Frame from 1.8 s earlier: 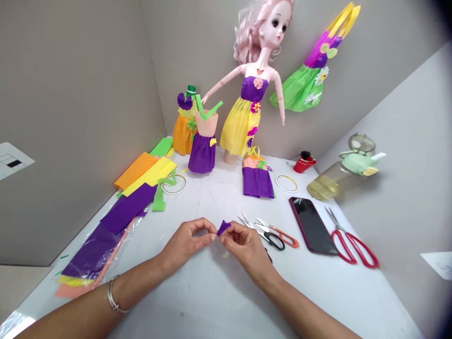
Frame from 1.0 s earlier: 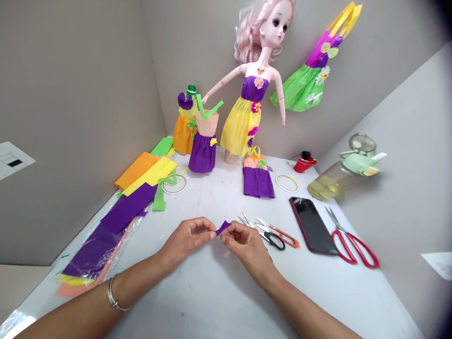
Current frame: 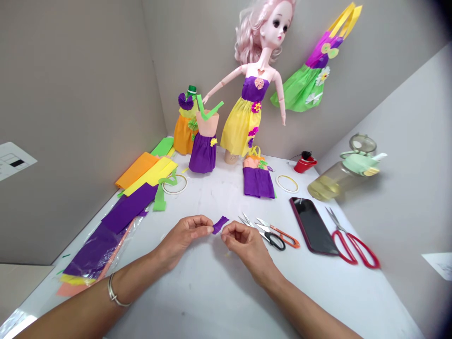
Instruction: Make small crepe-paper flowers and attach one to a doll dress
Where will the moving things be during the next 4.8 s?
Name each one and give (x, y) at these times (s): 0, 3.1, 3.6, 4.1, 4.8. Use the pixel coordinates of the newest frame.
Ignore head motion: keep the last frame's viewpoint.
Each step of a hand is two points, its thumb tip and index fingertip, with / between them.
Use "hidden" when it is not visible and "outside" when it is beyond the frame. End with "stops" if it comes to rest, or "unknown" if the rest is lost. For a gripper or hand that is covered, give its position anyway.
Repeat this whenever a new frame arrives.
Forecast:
small purple crepe-paper strip: (220, 225) (217, 224) (217, 223) (222, 233) (222, 247)
left hand: (215, 229)/(212, 230) (211, 229)/(211, 225) (212, 230)/(212, 225) (216, 239)/(214, 237) (210, 244)/(216, 250)

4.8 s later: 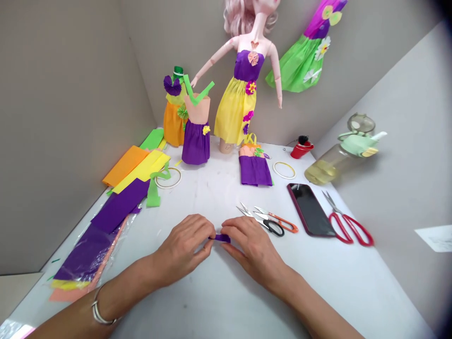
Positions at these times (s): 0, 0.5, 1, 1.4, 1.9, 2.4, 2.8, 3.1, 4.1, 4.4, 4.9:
left hand: (209, 237)/(215, 242) (209, 237)/(214, 241) (210, 237)/(214, 240) (215, 241)/(217, 239) (209, 236)/(209, 241) (207, 234)/(205, 243) (207, 238)/(204, 246) (208, 235)/(204, 246) (211, 234)/(212, 237) stops
right hand: (225, 241)/(220, 236) (223, 243)/(221, 234) (225, 239)/(222, 241) (226, 240)/(225, 245) (227, 238)/(222, 243) (229, 239)/(226, 246) (229, 243)/(227, 250) (230, 239)/(228, 249) (227, 235)/(224, 240) stops

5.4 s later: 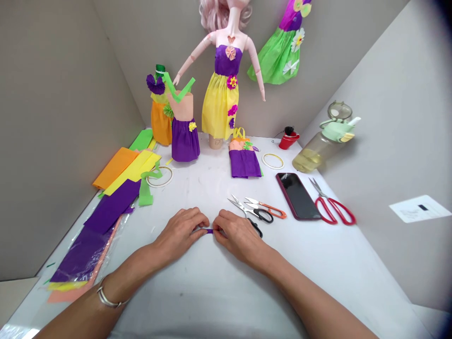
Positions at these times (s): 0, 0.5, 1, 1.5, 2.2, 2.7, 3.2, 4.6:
small purple crepe-paper strip: (210, 231) (209, 231) (208, 227) (210, 226) (208, 232) (208, 231) (208, 230) (218, 202)
left hand: (204, 229)/(206, 230) (205, 228)/(208, 229) (205, 226)/(207, 227) (204, 225)/(205, 228) (204, 229)/(202, 235) (203, 229)/(201, 232) (203, 226)/(200, 231) (196, 197)/(198, 194)
right hand: (219, 229)/(217, 233) (220, 231)/(217, 234) (219, 227)/(217, 233) (216, 228)/(214, 230) (219, 230)/(219, 240) (218, 227)/(216, 234) (218, 226)/(217, 232) (218, 205)/(219, 210)

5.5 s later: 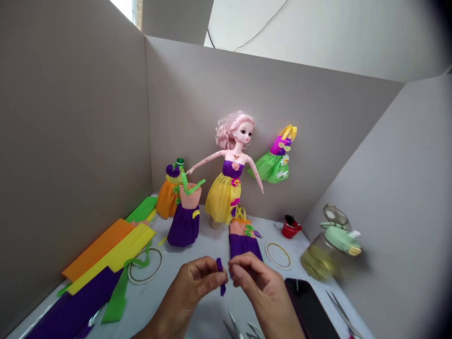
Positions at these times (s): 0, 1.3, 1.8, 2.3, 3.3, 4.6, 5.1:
small purple crepe-paper strip: (221, 276) (223, 297) (203, 313) (206, 319) outside outside outside
black-handled scissors: (236, 329) hidden hidden outside hidden outside outside
left hand: (229, 274)/(222, 280) (229, 300)/(223, 307) (208, 323)/(200, 329) (209, 321)/(209, 323) outside outside outside

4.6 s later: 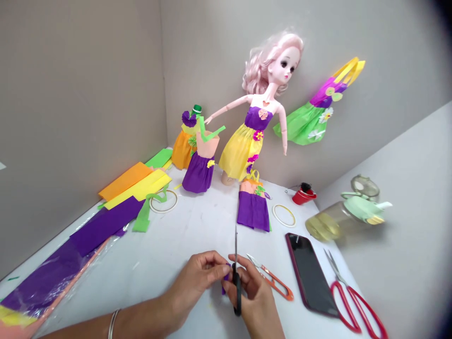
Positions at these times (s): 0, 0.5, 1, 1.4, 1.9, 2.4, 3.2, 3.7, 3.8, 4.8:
small purple crepe-paper strip: (226, 280) (225, 277) (227, 305) (227, 305) (218, 248) (218, 248) (216, 246) (208, 236) (209, 238) (220, 246)
black-handled scissors: (237, 274) (240, 273) (237, 291) (237, 291) (233, 285) (229, 285) (228, 285) (234, 292) (235, 292) (235, 295)
left hand: (234, 266)/(228, 276) (225, 266)/(220, 270) (228, 297)/(228, 293) (227, 303)/(224, 302) (216, 244)/(214, 249) (216, 245)/(215, 251) (216, 244)/(214, 251) (206, 235)/(207, 235) (207, 237)/(208, 237) (216, 247)/(218, 238)
right hand: (222, 278)/(228, 259) (228, 284)/(230, 262) (232, 307)/(226, 275) (231, 303)/(227, 275) (224, 304)/(220, 275) (217, 298)/(214, 281) (223, 288)/(217, 288) (250, 293)/(240, 290) (252, 288)/(241, 286) (231, 250)/(230, 254)

